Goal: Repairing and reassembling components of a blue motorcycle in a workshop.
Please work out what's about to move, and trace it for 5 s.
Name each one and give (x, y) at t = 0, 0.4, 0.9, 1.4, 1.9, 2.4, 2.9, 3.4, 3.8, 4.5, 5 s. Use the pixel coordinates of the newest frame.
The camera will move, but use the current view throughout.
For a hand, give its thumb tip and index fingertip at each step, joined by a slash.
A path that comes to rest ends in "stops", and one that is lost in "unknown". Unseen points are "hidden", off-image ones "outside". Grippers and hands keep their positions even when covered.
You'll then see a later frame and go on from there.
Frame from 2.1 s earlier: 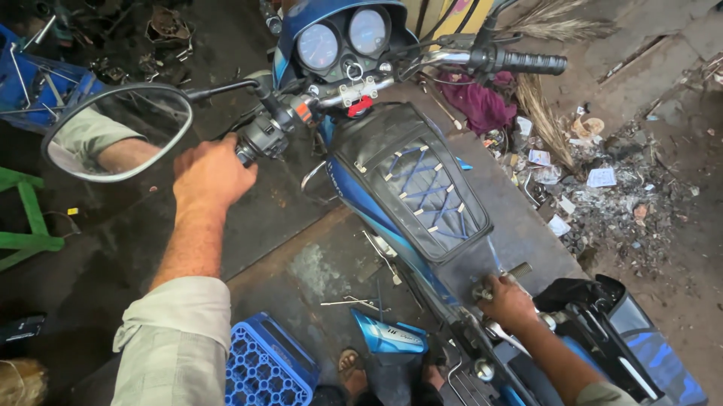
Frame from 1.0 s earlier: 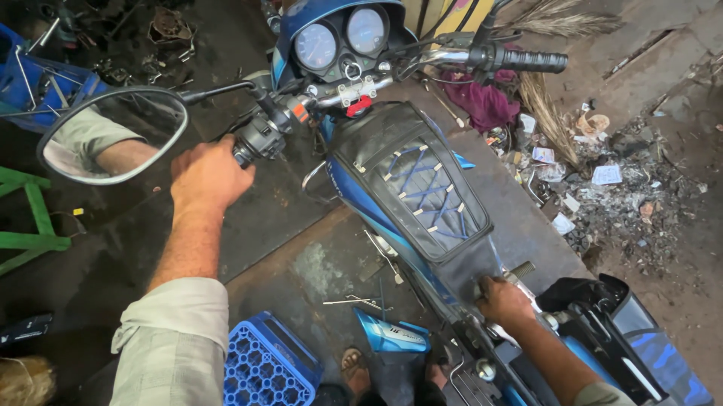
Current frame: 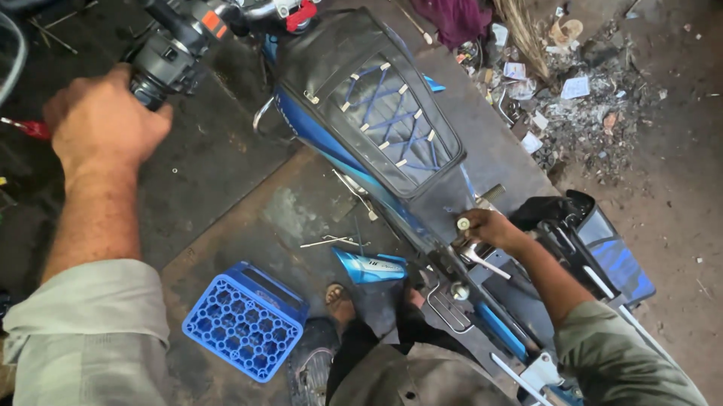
metal bolt with washer: (463, 224) (456, 232) (454, 229) (454, 228) (457, 229) (459, 230) (456, 229) (454, 236) stops
left hand: (165, 107)/(128, 89) (171, 110)/(134, 89) (168, 107)/(132, 79) (166, 115)/(135, 94) (169, 113)/(139, 89) (165, 111)/(126, 96) (157, 106)/(121, 86) (160, 121)/(122, 100) (165, 127)/(135, 107) (169, 129)/(139, 107) (170, 129)/(142, 106)
right hand: (467, 236)/(460, 223) (453, 233)/(466, 230) (458, 238)/(461, 227) (462, 242)/(461, 227) (473, 216)/(461, 231) (487, 215)/(463, 232) (474, 215)/(464, 226) (446, 238)/(463, 236) (459, 255)/(451, 238) (460, 243)/(464, 235) (452, 249)/(465, 234)

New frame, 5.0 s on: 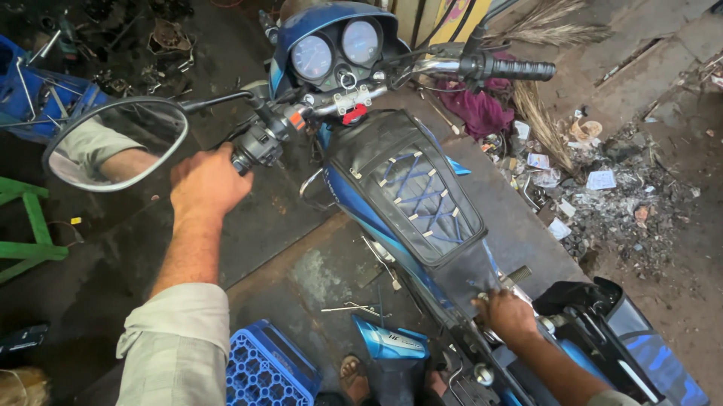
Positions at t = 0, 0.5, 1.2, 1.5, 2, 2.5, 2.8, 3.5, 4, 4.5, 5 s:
metal bolt with washer: (482, 297) (483, 298) (485, 300) (485, 301) (456, 325) (448, 363) (450, 366) (465, 353) (404, 317) hidden hidden
left hand: (249, 175)/(231, 157) (249, 175)/(230, 155) (248, 174)/(230, 153) (249, 170)/(230, 152) (250, 161)/(229, 148) (252, 162)/(230, 147) (257, 156)/(233, 141) (241, 159)/(222, 142) (235, 157)/(213, 135) (248, 202)/(259, 185) (188, 164)/(208, 184)
right hand: (480, 306)/(493, 293) (498, 308)/(484, 291) (483, 303)/(489, 283) (492, 304)/(487, 294) (462, 329)/(454, 319) (456, 362)/(448, 356) (456, 369)/(450, 361) (467, 357)/(464, 347) (395, 318)/(400, 313) (324, 310)/(332, 302) (352, 348)/(360, 344)

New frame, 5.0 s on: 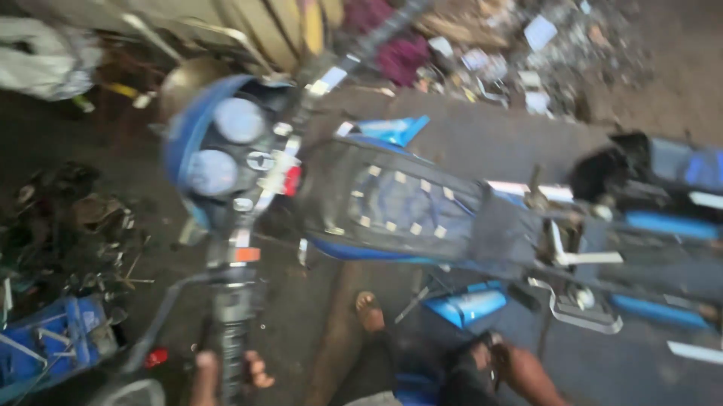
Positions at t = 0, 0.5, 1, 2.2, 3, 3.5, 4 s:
left hand: (224, 359)/(255, 356) outside/(347, 387) (365, 379)/(333, 354) (344, 386)/(350, 372) outside/(340, 404) outside/(347, 394) (357, 405)/(351, 388)
right hand: (494, 364)/(495, 353) (500, 363)/(505, 358) (480, 345)/(485, 332) (426, 286)/(430, 279) (431, 341)/(438, 321) (425, 350)/(430, 332) (432, 359)/(442, 338)

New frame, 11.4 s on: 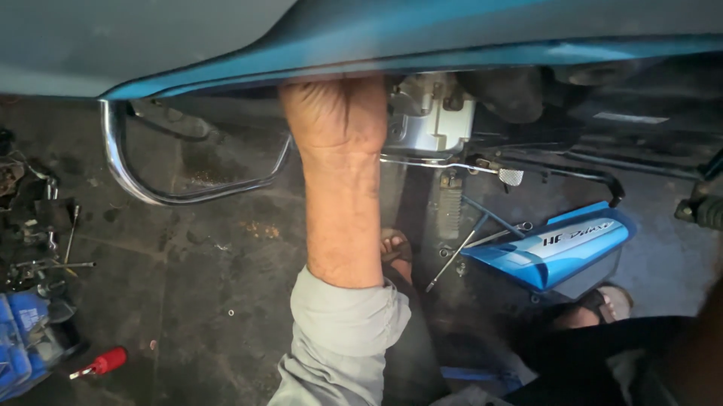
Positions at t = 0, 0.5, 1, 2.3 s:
blue motorcycle fuel tank with black cover: (339, 25) (359, 20) outside outside
left hand: (324, 33)/(321, 21) (326, 26)/(317, 19) (310, 15)/(318, 43) (311, 20)/outside

